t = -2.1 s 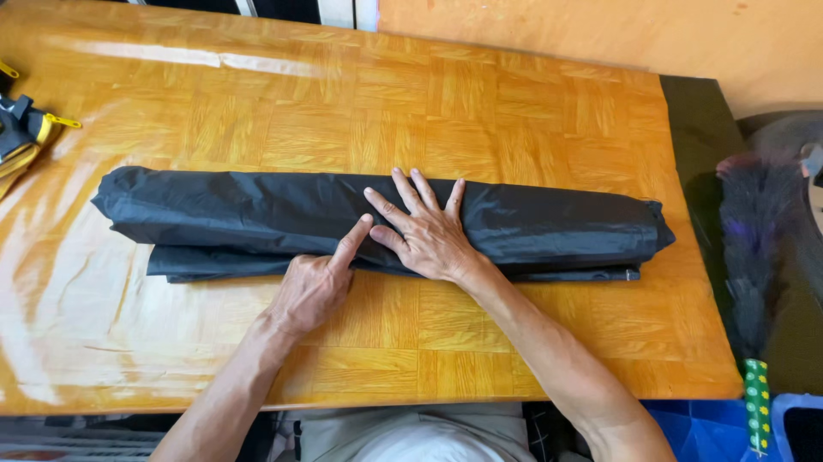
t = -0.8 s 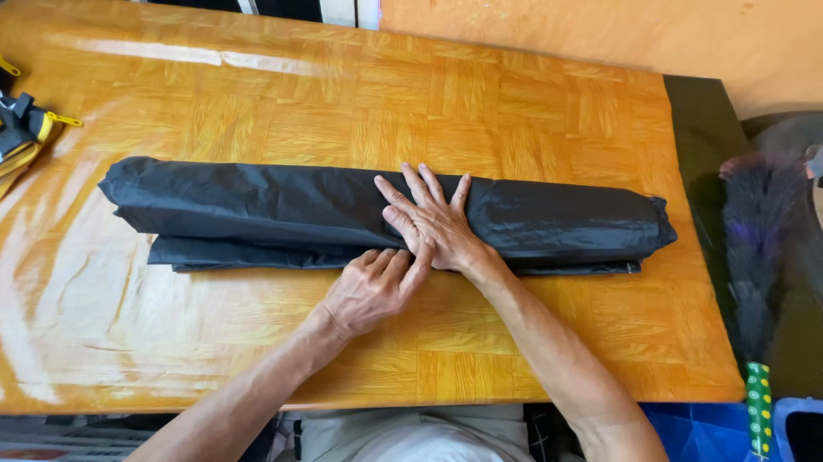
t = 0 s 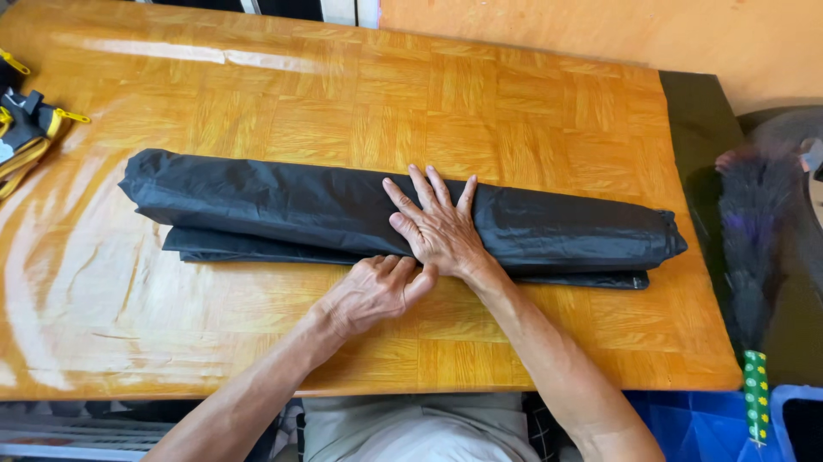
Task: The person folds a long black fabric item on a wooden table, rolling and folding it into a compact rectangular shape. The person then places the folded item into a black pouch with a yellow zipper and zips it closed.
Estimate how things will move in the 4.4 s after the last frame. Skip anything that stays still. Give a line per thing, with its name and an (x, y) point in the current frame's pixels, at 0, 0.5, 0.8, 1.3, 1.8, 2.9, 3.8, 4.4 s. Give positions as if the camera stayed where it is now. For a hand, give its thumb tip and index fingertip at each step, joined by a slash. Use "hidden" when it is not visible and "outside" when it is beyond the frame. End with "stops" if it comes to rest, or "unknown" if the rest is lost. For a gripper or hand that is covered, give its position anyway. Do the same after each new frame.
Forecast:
long black folded fabric: (401, 219) (404, 220) (399, 223) (395, 220) (402, 221) (401, 226) (404, 229) (414, 231)
left hand: (415, 279)/(427, 268) (417, 276)/(412, 280) (413, 285)/(413, 287) (427, 267)/(429, 265) (432, 287)/(430, 275) (368, 228)/(357, 192) (334, 211)/(291, 171) (328, 224)/(259, 175)
right hand: (393, 216)/(385, 183) (402, 208)/(394, 173) (392, 222)/(387, 185) (401, 209)/(394, 176) (397, 215)/(389, 179) (374, 255)/(380, 190) (353, 232)/(364, 174) (350, 235)/(364, 176)

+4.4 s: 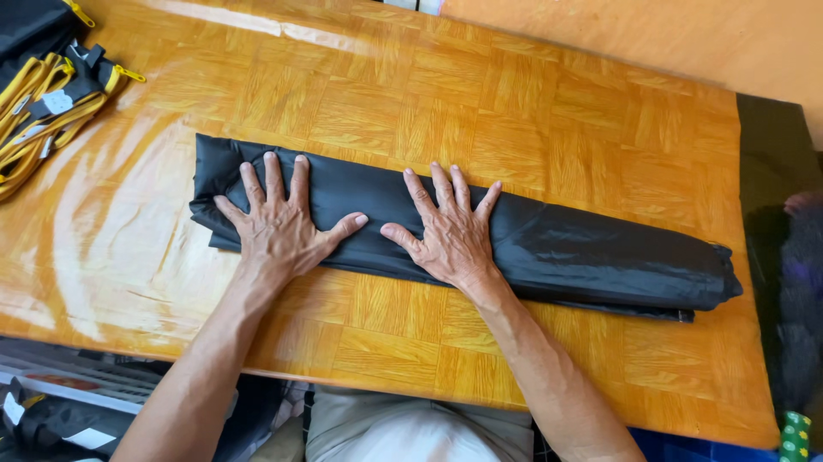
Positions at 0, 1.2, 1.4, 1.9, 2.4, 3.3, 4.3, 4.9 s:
long black folded fabric: (450, 235) (444, 228) (441, 228) (433, 228) (432, 229) (427, 229) (426, 226) (440, 230)
left hand: (364, 217)/(301, 157) (437, 242)/(430, 172) (444, 240)/(430, 171) (454, 267)/(440, 181) (460, 267)/(441, 183) (536, 289)/(541, 225) (534, 288)/(540, 223) (533, 295)/(540, 225)
right hand: (385, 230)/(407, 172) (399, 246)/(424, 170) (410, 252)/(433, 167) (471, 264)/(513, 194) (538, 256)/(585, 206) (590, 259)/(640, 219) (573, 252)/(625, 217) (567, 256)/(599, 202)

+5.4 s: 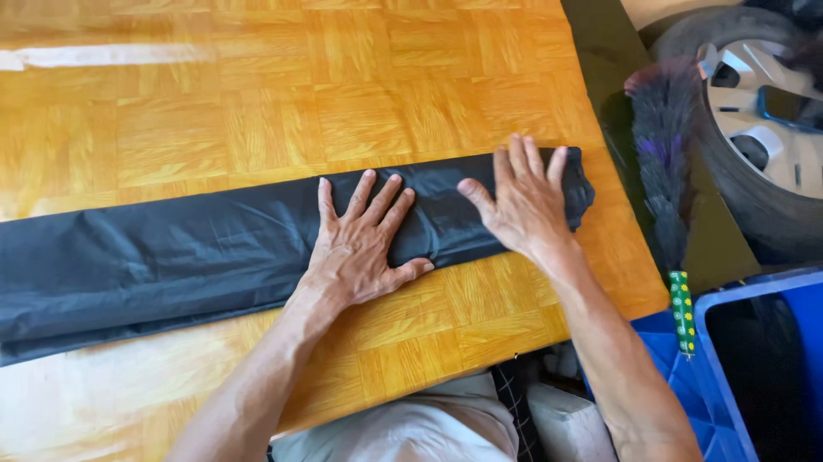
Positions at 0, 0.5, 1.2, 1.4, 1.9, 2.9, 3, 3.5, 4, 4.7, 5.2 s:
long black folded fabric: (296, 240) (295, 240) (298, 239) (295, 240) (296, 240) (294, 239) (298, 239) (296, 239) (295, 242) (301, 241) (312, 243)
left hand: (431, 267)/(411, 193) (425, 263)/(374, 179) (338, 256)/(281, 187) (337, 262)/(282, 185) (337, 268)/(280, 185) (337, 280)/(279, 186) (348, 281)/(281, 184) (352, 279)/(279, 181) (342, 276)/(272, 187) (266, 261)/(193, 200) (207, 235)/(172, 199)
right hand: (462, 185)/(499, 149) (402, 208)/(409, 164) (393, 212)/(407, 169) (300, 216)/(315, 163) (393, 208)/(416, 157) (309, 283)/(312, 194) (371, 260)/(378, 177) (465, 210)/(486, 162) (310, 234)/(301, 185) (288, 255)/(293, 186) (212, 303)/(189, 223)

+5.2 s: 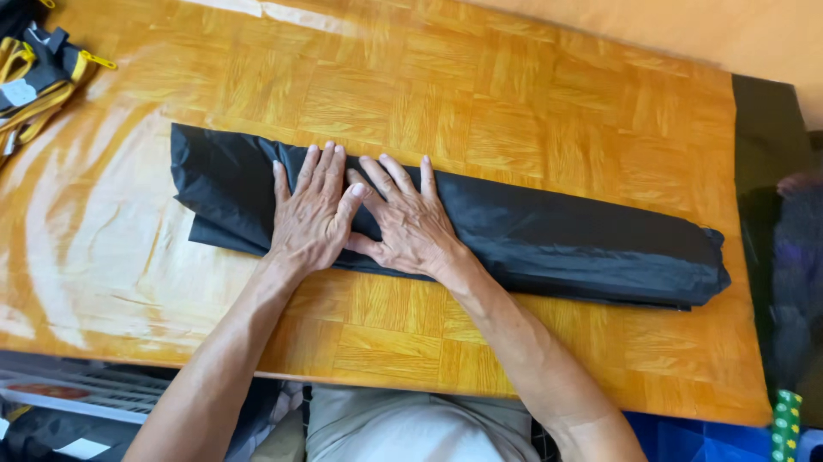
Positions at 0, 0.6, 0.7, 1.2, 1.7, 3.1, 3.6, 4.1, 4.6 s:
left hand: (364, 188)/(341, 150) (350, 204)/(305, 145) (335, 192)/(300, 146) (301, 197)/(269, 144) (312, 209)/(237, 133) (320, 244)/(291, 130) (357, 254)/(341, 152) (362, 244)/(333, 146) (337, 205)/(257, 133)
right hand: (344, 246)/(350, 174) (341, 241)/(348, 171) (340, 241)/(348, 171) (340, 243)/(348, 173) (336, 263)/(348, 173) (336, 270)/(352, 171) (419, 280)/(443, 181) (548, 264)/(589, 199) (548, 266)/(599, 196)

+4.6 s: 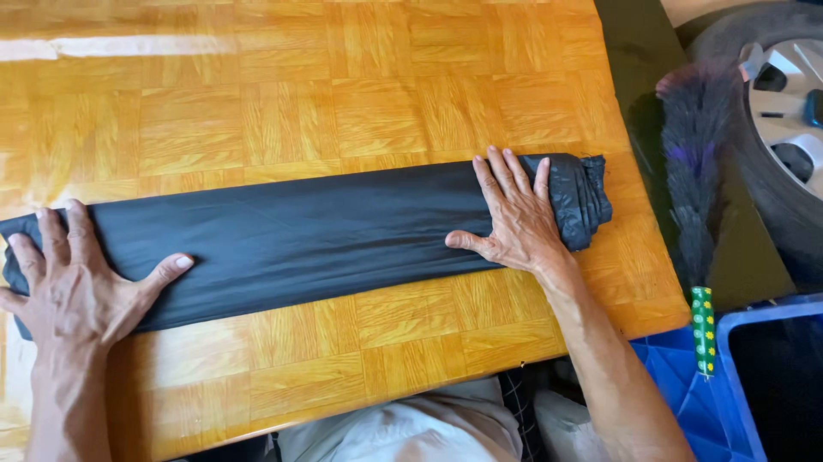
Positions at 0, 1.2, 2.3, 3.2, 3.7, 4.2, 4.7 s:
long black folded fabric: (321, 236) (319, 242) (272, 245) (244, 250) (252, 251) (257, 250) (260, 247)
left hand: (190, 254)/(70, 201) (493, 233)/(496, 206) (492, 243)/(498, 186) (465, 181)/(469, 146) (430, 166)/(437, 135) (439, 167)/(450, 141) (435, 169)/(443, 135)
right hand: (448, 242)/(478, 157) (488, 241)/(551, 145) (511, 243)/(535, 201) (458, 169)/(470, 141) (419, 204)/(437, 148) (437, 202)/(449, 163) (436, 200)/(446, 160)

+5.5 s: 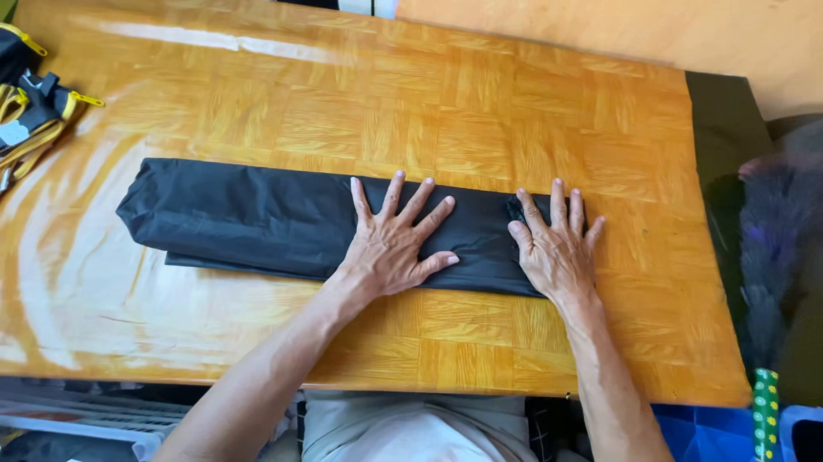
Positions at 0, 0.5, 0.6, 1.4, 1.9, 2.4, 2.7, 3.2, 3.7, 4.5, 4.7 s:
black pouch with yellow zipper: (15, 50) (15, 50) (15, 50) (15, 50) (15, 50) (15, 50) outside outside (509, 80) (536, 135) (535, 135)
left hand: (457, 259)/(453, 203) (453, 262)/(436, 191) (426, 255)/(399, 189) (311, 225)/(253, 172) (99, 147)/(85, 144) outside outside outside (441, 64)/(453, 51) (527, 155)/(528, 147) (515, 174)/(521, 173)
right hand: (513, 225)/(522, 190) (493, 234)/(521, 192) (490, 236)/(520, 194) (490, 238)/(520, 194) (497, 237)/(530, 196) (513, 239)/(537, 193) (504, 245)/(531, 190) (481, 235)/(513, 189) (502, 235)/(538, 189) (494, 234)/(545, 199) (494, 236)/(540, 199)

